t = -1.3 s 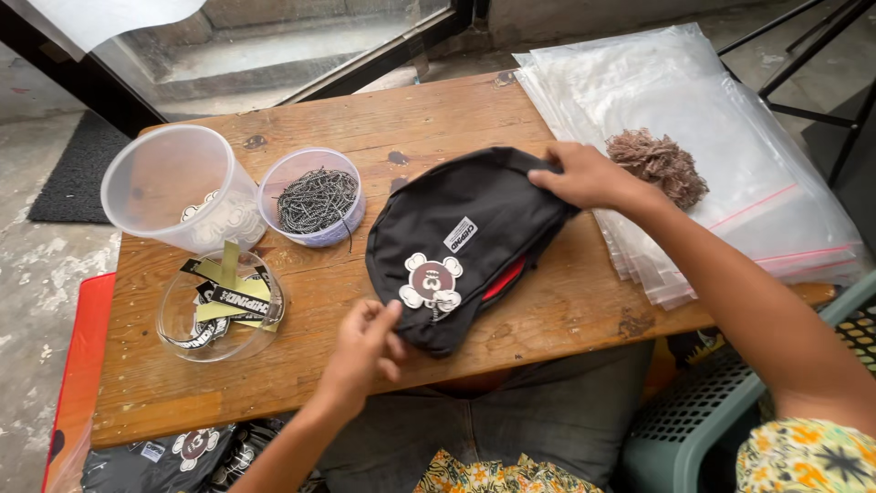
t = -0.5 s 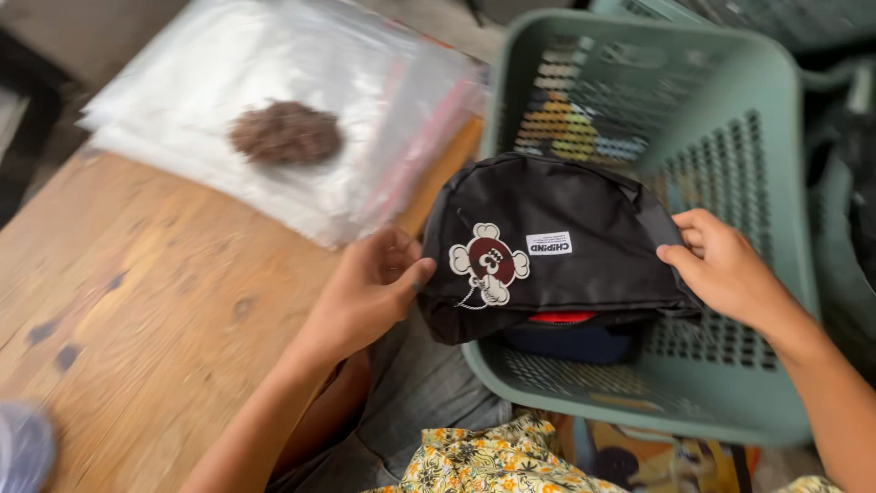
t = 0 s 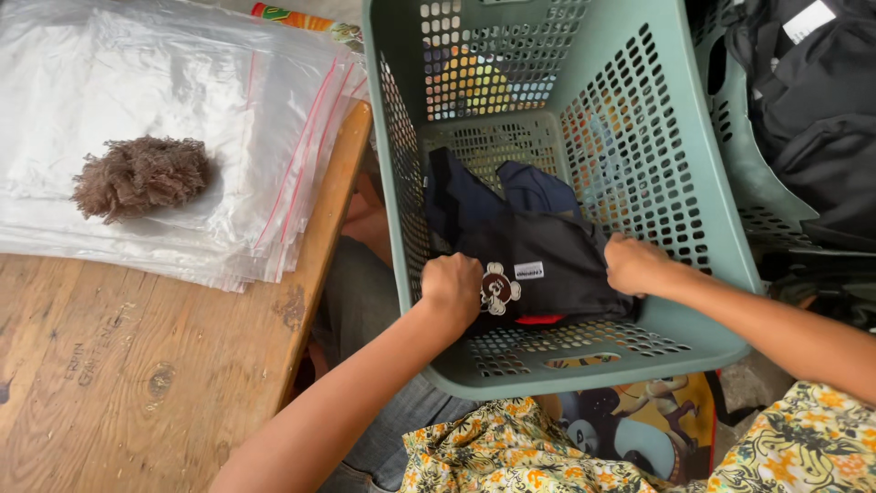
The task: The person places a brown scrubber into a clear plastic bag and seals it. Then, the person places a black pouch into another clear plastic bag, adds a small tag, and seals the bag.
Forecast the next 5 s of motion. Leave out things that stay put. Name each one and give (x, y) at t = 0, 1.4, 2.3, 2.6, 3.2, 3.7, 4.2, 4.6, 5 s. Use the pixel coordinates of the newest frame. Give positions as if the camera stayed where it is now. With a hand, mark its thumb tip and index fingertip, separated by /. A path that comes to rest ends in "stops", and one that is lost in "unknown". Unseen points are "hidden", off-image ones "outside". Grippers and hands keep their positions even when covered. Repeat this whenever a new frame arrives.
black pouch with skull tag: (545, 274) (449, 302) hidden hidden hidden hidden hidden hidden hidden
brown fluffy scrubber: (141, 178) (121, 130) (85, 437) outside outside outside outside outside outside
clear plastic zip bag: hidden (210, 200) outside (8, 464) (12, 468) (22, 475) (51, 441) (81, 415) (70, 435)
left hand: (464, 293)/(462, 298) (227, 212)/(227, 199) outside outside outside outside outside outside outside
right hand: (612, 277)/(624, 252) (158, 144)/(133, 109) (111, 427)/(69, 412) outside outside outside outside outside outside

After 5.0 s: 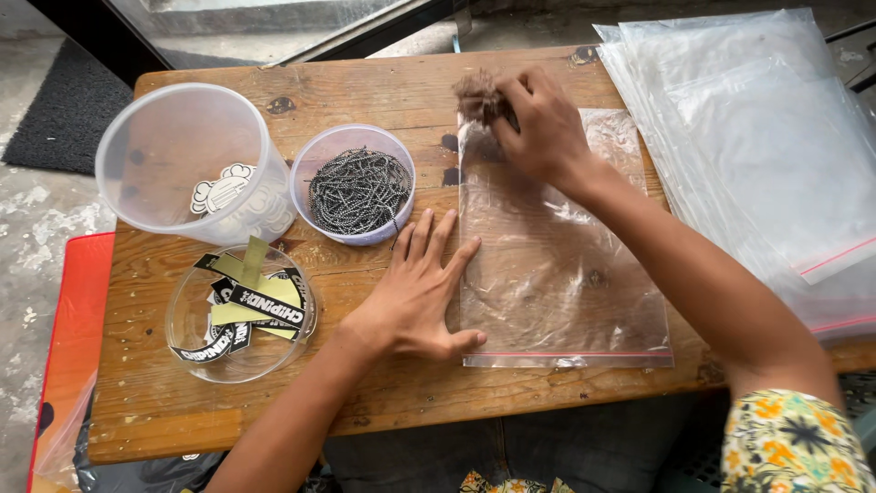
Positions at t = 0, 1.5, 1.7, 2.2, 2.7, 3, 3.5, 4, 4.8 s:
brown fluffy scrubber: (480, 99) (499, 214) (505, 272) (580, 118) (536, 176) (524, 277) (629, 230) (595, 306) (465, 344)
left hand: (485, 349)/(480, 246) (491, 359)/(494, 269) (488, 361)/(479, 283) (489, 361)/(499, 269) (490, 363)/(496, 273) (487, 362)/(495, 269) (493, 364)/(499, 270) (488, 362)/(498, 267) (455, 308)/(496, 280)
right hand: (496, 124)/(499, 101) (521, 240)/(516, 225) (525, 299)/(515, 277) (588, 143)/(590, 128) (550, 209)/(556, 184) (539, 312)/(533, 282) (631, 263)/(638, 231) (602, 343)/(606, 315) (484, 366)/(464, 339)

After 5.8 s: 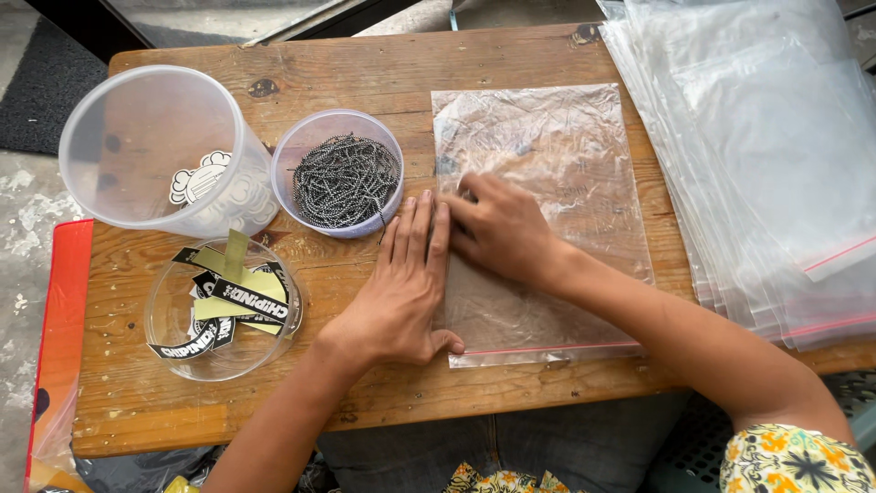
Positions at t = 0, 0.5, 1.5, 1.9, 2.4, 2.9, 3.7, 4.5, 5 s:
brown fluffy scrubber: (463, 212) (438, 81) (641, 200) outside (540, 302) (480, 372) (494, 263) (470, 52) (498, 248)
clear plastic zip bag: (539, 223) (539, 223) (548, 225) (573, 199) (573, 227) (564, 222) (559, 217) (554, 228) (554, 229)
left hand: (465, 374)/(448, 215) (466, 351)/(467, 236) (501, 299)/(495, 290) (430, 110)/(468, 140) (514, 207)/(497, 159) (478, 276)/(496, 251) (504, 372)/(478, 233) (491, 369)/(502, 263) (496, 350)/(483, 276)
right hand: (445, 234)/(449, 217) (446, 96)/(446, 74) (638, 216)/(649, 195) outside (559, 330)/(549, 299) (502, 390)/(483, 367) (474, 288)/(483, 262) (489, 74)/(490, 49) (496, 271)/(493, 250)

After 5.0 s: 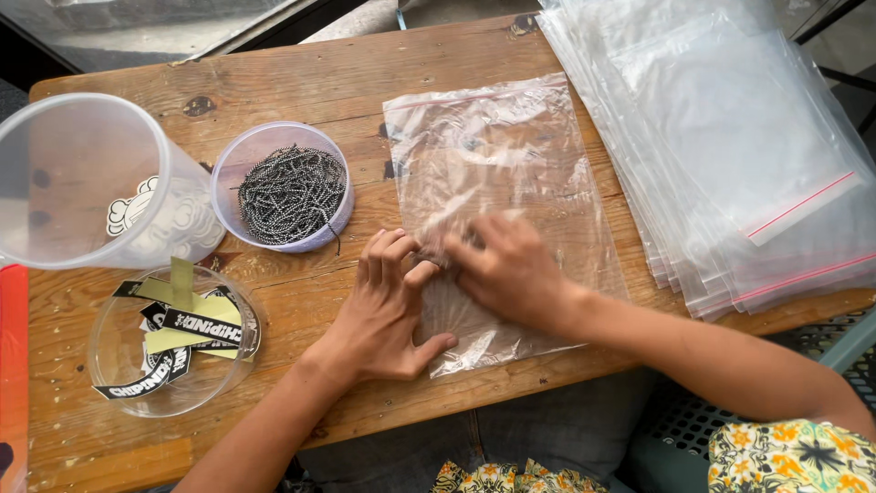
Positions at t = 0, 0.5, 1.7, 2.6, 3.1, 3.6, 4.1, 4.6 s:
brown fluffy scrubber: (452, 246) (513, 69) (483, 301) (707, 163) (729, 173) stops
clear plastic zip bag: (502, 222) (504, 225) (495, 211) (523, 210) (464, 200) (490, 215) (482, 206) (481, 207)
left hand: (457, 348)/(435, 277) (455, 350)/(452, 283) (463, 363)/(456, 322) (480, 321)/(474, 317) (265, 68)/(314, 71) (505, 381)/(498, 355) (503, 345)/(493, 340) (424, 343)/(420, 332)
right hand: (452, 270)/(446, 249) (536, 81)/(529, 67) (504, 332)/(496, 304) (705, 199)/(729, 150) (608, 240)/(622, 246) (598, 225)/(610, 220) (542, 321)/(547, 320) (610, 290)/(608, 280)

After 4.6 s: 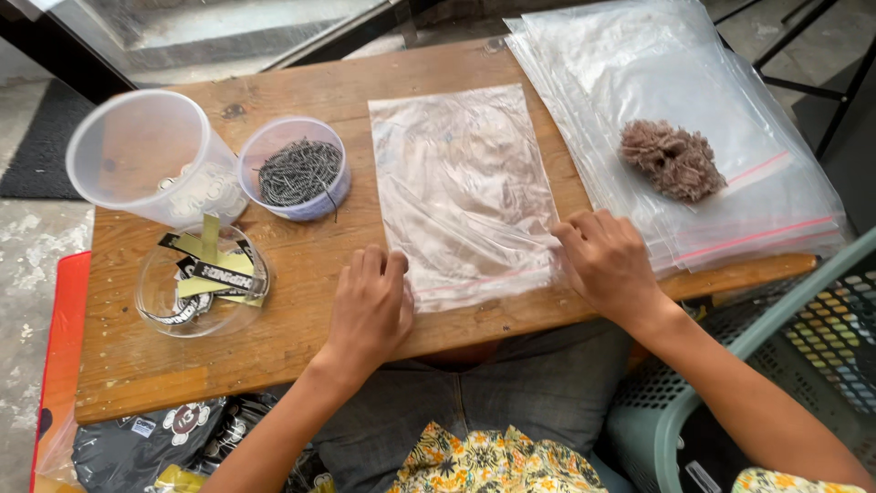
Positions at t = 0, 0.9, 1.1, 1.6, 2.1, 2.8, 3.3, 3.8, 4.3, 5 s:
black pouch with skull tag: (709, 463) outside outside outside outside outside (634, 357) (535, 314) (560, 307) (596, 341)
clear plastic zip bag: (465, 199) (435, 195) (435, 195) (435, 195) (435, 195) (435, 195) (435, 195) (435, 195) (435, 195) (453, 179)
left hand: (405, 296)/(400, 282) outside/(766, 473) outside/(759, 467) (782, 481)/(778, 454) (811, 470)/(806, 459) (787, 349)/(758, 293) (596, 292)/(580, 269) (475, 268)/(461, 257) (417, 269)/(457, 298) (443, 305)/(443, 296)
right hand: (564, 253)/(560, 242) outside outside (737, 482)/(759, 456) outside/(747, 443) outside (702, 378)/(691, 335) (624, 443)/(609, 368) (602, 398)/(580, 362) (642, 433)/(619, 402)

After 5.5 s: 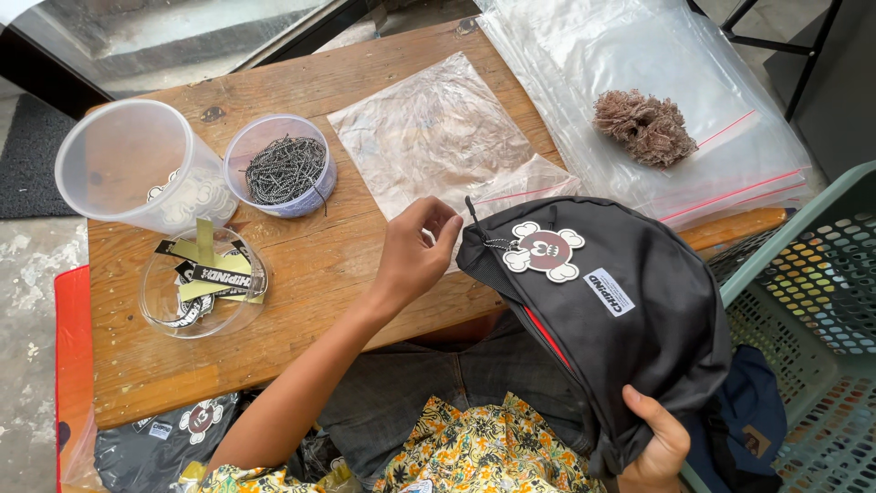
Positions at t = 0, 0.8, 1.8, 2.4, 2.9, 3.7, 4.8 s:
black pouch with skull tag: (609, 308) (546, 295) (508, 256) (474, 231) (481, 211) (466, 186) (443, 178)
clear plastic zip bag: (441, 153) (441, 157) (440, 164) (454, 192) (488, 190) (469, 187) (457, 184)
left hand: (461, 228)/(456, 235) (532, 256)/(541, 205) (564, 223)/(570, 188) (603, 245)/(592, 191) (564, 326)/(580, 228) (425, 313)/(428, 300) (406, 308)/(398, 283)
right hand: (633, 398)/(619, 359) (559, 365)/(562, 327) (530, 305)/(539, 274) (513, 287)/(515, 256) (526, 272)/(517, 256) (481, 237)/(481, 231) (473, 272)/(484, 265)

